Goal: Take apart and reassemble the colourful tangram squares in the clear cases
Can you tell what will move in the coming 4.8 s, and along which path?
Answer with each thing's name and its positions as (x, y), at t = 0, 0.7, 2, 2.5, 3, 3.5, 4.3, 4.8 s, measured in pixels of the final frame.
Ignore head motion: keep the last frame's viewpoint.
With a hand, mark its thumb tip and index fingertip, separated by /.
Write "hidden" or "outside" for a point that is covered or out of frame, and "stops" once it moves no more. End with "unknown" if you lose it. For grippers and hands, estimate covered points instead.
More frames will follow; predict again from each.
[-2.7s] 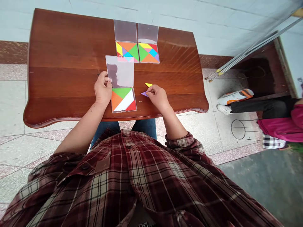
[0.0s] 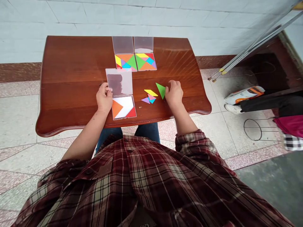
large orange triangle: (116, 108) (116, 108) (158, 91) stops
red triangle: (132, 113) (132, 113) (132, 113) (132, 113) (132, 113) (125, 116) (120, 105) (110, 105)
clear hinged plastic case: (122, 95) (121, 94) (120, 94) (118, 97) stops
left hand: (111, 91)/(110, 86) (111, 90)/(110, 87) (108, 91)/(108, 86) (105, 95)/(105, 87) (103, 96)/(103, 91) (105, 94)/(104, 90) stops
right hand: (166, 88)/(165, 84) (117, 114)/(120, 103) (161, 91)/(162, 90) (164, 92)/(164, 91) (132, 113)/(129, 111) (132, 119)/(125, 115) (122, 106)/(119, 102) (115, 106)/(112, 97)

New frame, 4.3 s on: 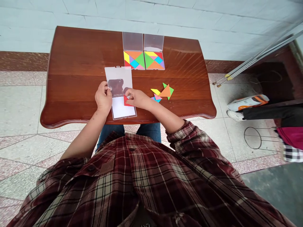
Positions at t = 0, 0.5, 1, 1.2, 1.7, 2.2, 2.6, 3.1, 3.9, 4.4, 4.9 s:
large orange triangle: (166, 92) (166, 92) (166, 92) (166, 92) (166, 92) (165, 91) (166, 90) (169, 88) (170, 90) (149, 98) (144, 97)
red triangle: (127, 102) (116, 101) stops
right hand: (127, 103)/(125, 99) (120, 102)/(118, 93) (116, 103)/(115, 100) (117, 103)/(114, 100) (129, 94)/(124, 93) (165, 92)/(169, 89) (163, 92)/(170, 88) (162, 91)/(171, 88) (169, 88)/(174, 90) (149, 94)/(152, 95) (167, 86)/(166, 86)

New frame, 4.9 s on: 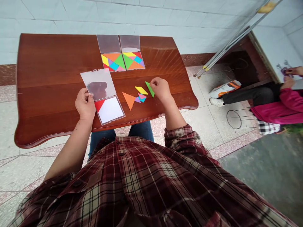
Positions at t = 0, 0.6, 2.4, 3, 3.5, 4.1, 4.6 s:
large green triangle: (150, 89) (153, 88) (157, 87) (110, 117) stops
right hand: (149, 86)/(149, 85) (152, 92)/(156, 86) (159, 88)/(159, 84) (113, 112)/(111, 112) (113, 112)/(111, 112) (115, 113)/(112, 113) (136, 93)/(136, 93)

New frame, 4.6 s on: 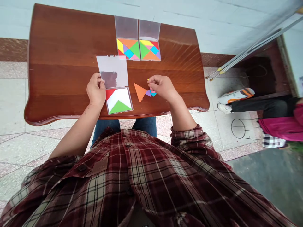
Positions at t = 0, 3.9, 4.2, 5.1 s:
right hand: (148, 85)/(148, 86) (139, 86)/(136, 86) (157, 85)/(155, 85) (151, 87)/(155, 84)

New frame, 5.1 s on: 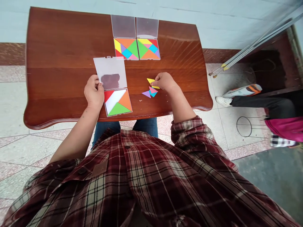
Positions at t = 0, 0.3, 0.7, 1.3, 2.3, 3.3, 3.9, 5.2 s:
yellow parallelogram: (152, 83) (152, 81) (126, 90) (122, 92) (117, 99) (119, 94) stops
right hand: (151, 86)/(155, 84) (150, 82)/(154, 82) (126, 89)/(127, 88) (121, 91)/(122, 91) (116, 98)/(116, 97) (121, 90)/(117, 92) (123, 95)/(120, 95) (158, 89)/(156, 87)

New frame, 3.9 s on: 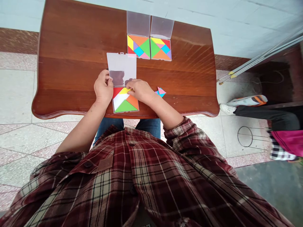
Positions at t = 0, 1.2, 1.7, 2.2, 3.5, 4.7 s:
small blue square: (161, 95) (161, 95) (161, 95) (161, 93) (124, 99) (120, 100)
right hand: (130, 92)/(127, 92) (165, 89)/(164, 87) (162, 92)/(160, 90) (160, 97)/(160, 87) (129, 103)/(123, 99) (123, 101)/(120, 99)

